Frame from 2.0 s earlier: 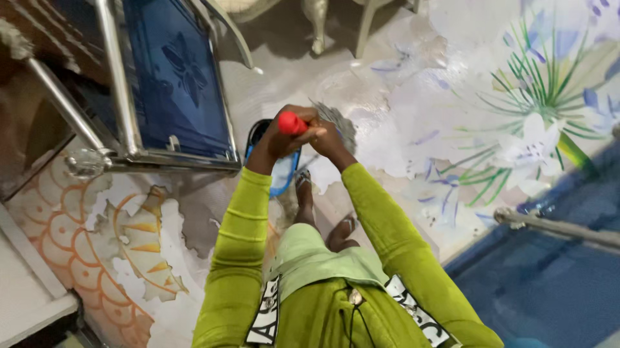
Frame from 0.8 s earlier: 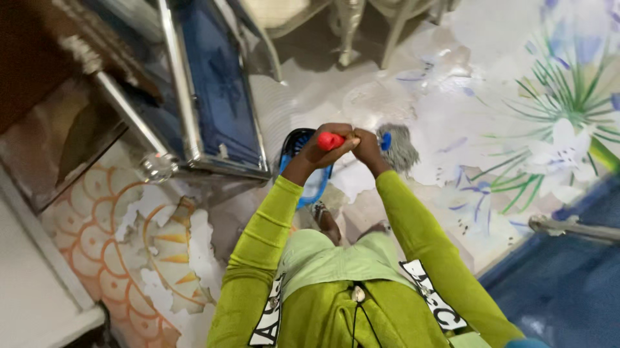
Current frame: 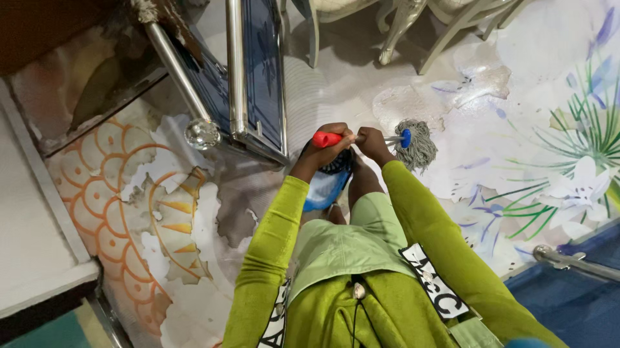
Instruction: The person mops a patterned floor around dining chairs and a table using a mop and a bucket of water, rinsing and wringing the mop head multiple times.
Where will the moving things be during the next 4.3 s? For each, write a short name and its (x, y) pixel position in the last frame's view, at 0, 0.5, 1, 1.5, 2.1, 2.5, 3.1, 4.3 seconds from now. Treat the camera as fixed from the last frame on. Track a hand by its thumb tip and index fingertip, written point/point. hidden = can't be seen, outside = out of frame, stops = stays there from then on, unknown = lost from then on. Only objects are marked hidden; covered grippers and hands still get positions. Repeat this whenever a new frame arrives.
red-handled mop with blue collar: (366, 139) (380, 138) (358, 140) (308, 124) (395, 216) (457, 287) (383, 162) (375, 115)
left hand: (354, 138)/(348, 144) (371, 137)/(362, 142) (333, 152)/(327, 155) (337, 162)/(326, 164) (393, 210)/(384, 219) (437, 279)/(430, 279) (414, 199)/(404, 193) (368, 163)/(356, 140)
right hand: (352, 138)/(360, 140) (363, 137)/(368, 138) (331, 139)/(339, 143) (295, 140)/(300, 139) (375, 210)/(382, 210) (437, 268)/(441, 272) (386, 170)/(383, 159) (402, 191)/(400, 178)

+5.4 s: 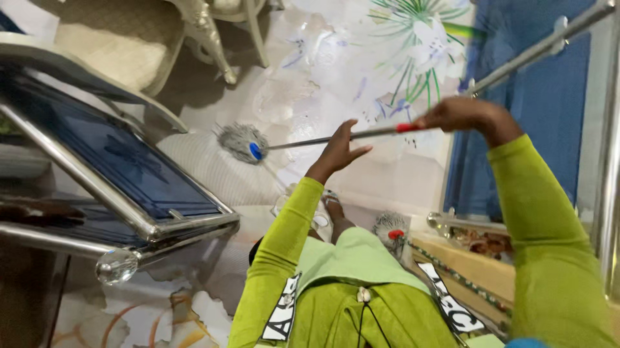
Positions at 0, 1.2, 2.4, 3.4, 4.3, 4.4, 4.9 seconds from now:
red-handled mop with blue collar: (329, 140) (364, 210) outside outside outside outside outside
left hand: (363, 148)/(350, 122) (329, 209)/(328, 213) (407, 289)/(388, 288) outside (344, 291)/(338, 285) (336, 284)/(326, 268) (376, 274)/(367, 250)
right hand: (416, 128)/(419, 130) (332, 204)/(337, 201) (314, 270)/(310, 259) (281, 289)/(284, 279) (332, 273)/(343, 270) (329, 267)/(341, 266) (355, 257)/(367, 269)

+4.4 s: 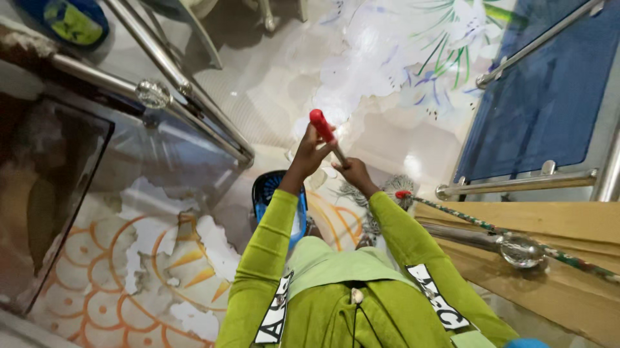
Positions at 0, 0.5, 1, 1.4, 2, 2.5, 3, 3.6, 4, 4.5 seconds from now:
red-handled mop with blue collar: (341, 158) (394, 122) (346, 110) (281, 161) (229, 165) (189, 177) (156, 156) stops
green floral-handled mop: (499, 230) (499, 230) (499, 230) (499, 230) (499, 230) (499, 230) (499, 230) (499, 230) (499, 230) outside
left hand: (337, 143)/(330, 129) (375, 158)/(370, 137) (338, 137)/(335, 141) (280, 101)/(283, 108) (257, 155)/(255, 157) (225, 166)/(216, 164) (259, 146)/(244, 145) (312, 154)/(302, 149) (382, 172)/(376, 161) (507, 222)/(515, 206)
right hand: (332, 163)/(343, 169) (359, 117)/(368, 135) (376, 90)/(367, 86) (291, 164)/(292, 157) (266, 184)/(257, 177) (255, 188)/(247, 175) (282, 171)/(279, 159) (319, 172)/(317, 164) (391, 171)/(393, 164) (580, 265)/(615, 274)

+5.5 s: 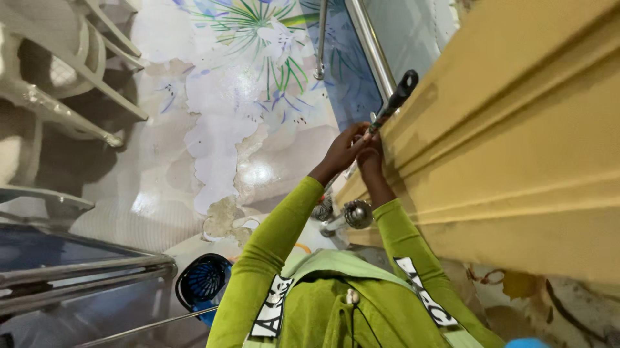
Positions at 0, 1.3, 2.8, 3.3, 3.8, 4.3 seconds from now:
green floral-handled mop: (366, 135) outside outside outside outside outside
left hand: (368, 140)/(370, 127) outside outside outside outside outside
right hand: (367, 136)/(369, 127) outside outside outside outside outside

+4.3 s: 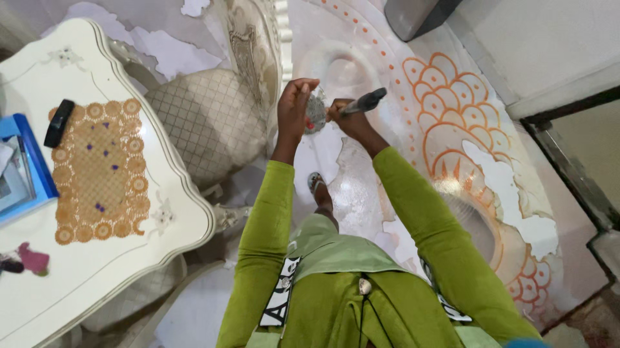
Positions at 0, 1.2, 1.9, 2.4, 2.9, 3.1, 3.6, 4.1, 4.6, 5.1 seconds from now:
green floral-handled mop: (339, 111) (377, 86) (441, 90) (420, 181) (467, 157) (506, 127) (570, 137) (522, 165) (548, 173) (601, 238)
left hand: (305, 86)/(311, 85) (356, 75)/(355, 82) (434, 109)/(431, 112) (523, 198)/(502, 211) (524, 191)/(511, 201) (554, 135)/(541, 150) (601, 108)/(586, 123) (547, 172)/(538, 183) (566, 174)/(553, 186) (601, 207)/(591, 215)
right hand: (328, 112)/(332, 117) (365, 106)/(367, 104) (414, 108)/(422, 106) (375, 197)/(382, 191) (421, 169)/(426, 168) (457, 138)/(463, 139) (519, 148)/(526, 152) (474, 168)/(478, 170) (500, 176)/(504, 177) (555, 233)/(560, 237)

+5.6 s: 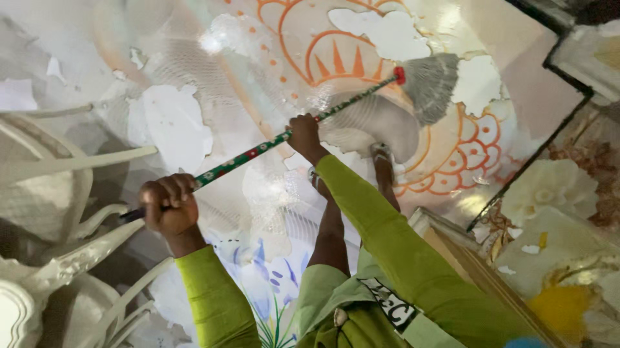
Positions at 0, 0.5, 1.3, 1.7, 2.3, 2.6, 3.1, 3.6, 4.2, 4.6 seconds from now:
green floral-handled mop: (295, 132) (260, 168) (346, 239) (196, 246) (209, 274) (292, 285) (237, 293) (84, 315) outside outside
left hand: (153, 192)/(169, 203) (148, 274)/(169, 273) (275, 263)/(268, 271) outside outside (209, 326)/(212, 327) (155, 329)/(155, 336) outside outside outside
right hand: (289, 129)/(294, 130) (266, 150)/(275, 148) (348, 210)/(353, 214) (218, 199)/(228, 202) (233, 225)/(238, 226) (296, 254)/(307, 250) (245, 254)/(255, 255) (113, 264)/(128, 261) (203, 306)/(213, 300) (247, 323)/(256, 324)

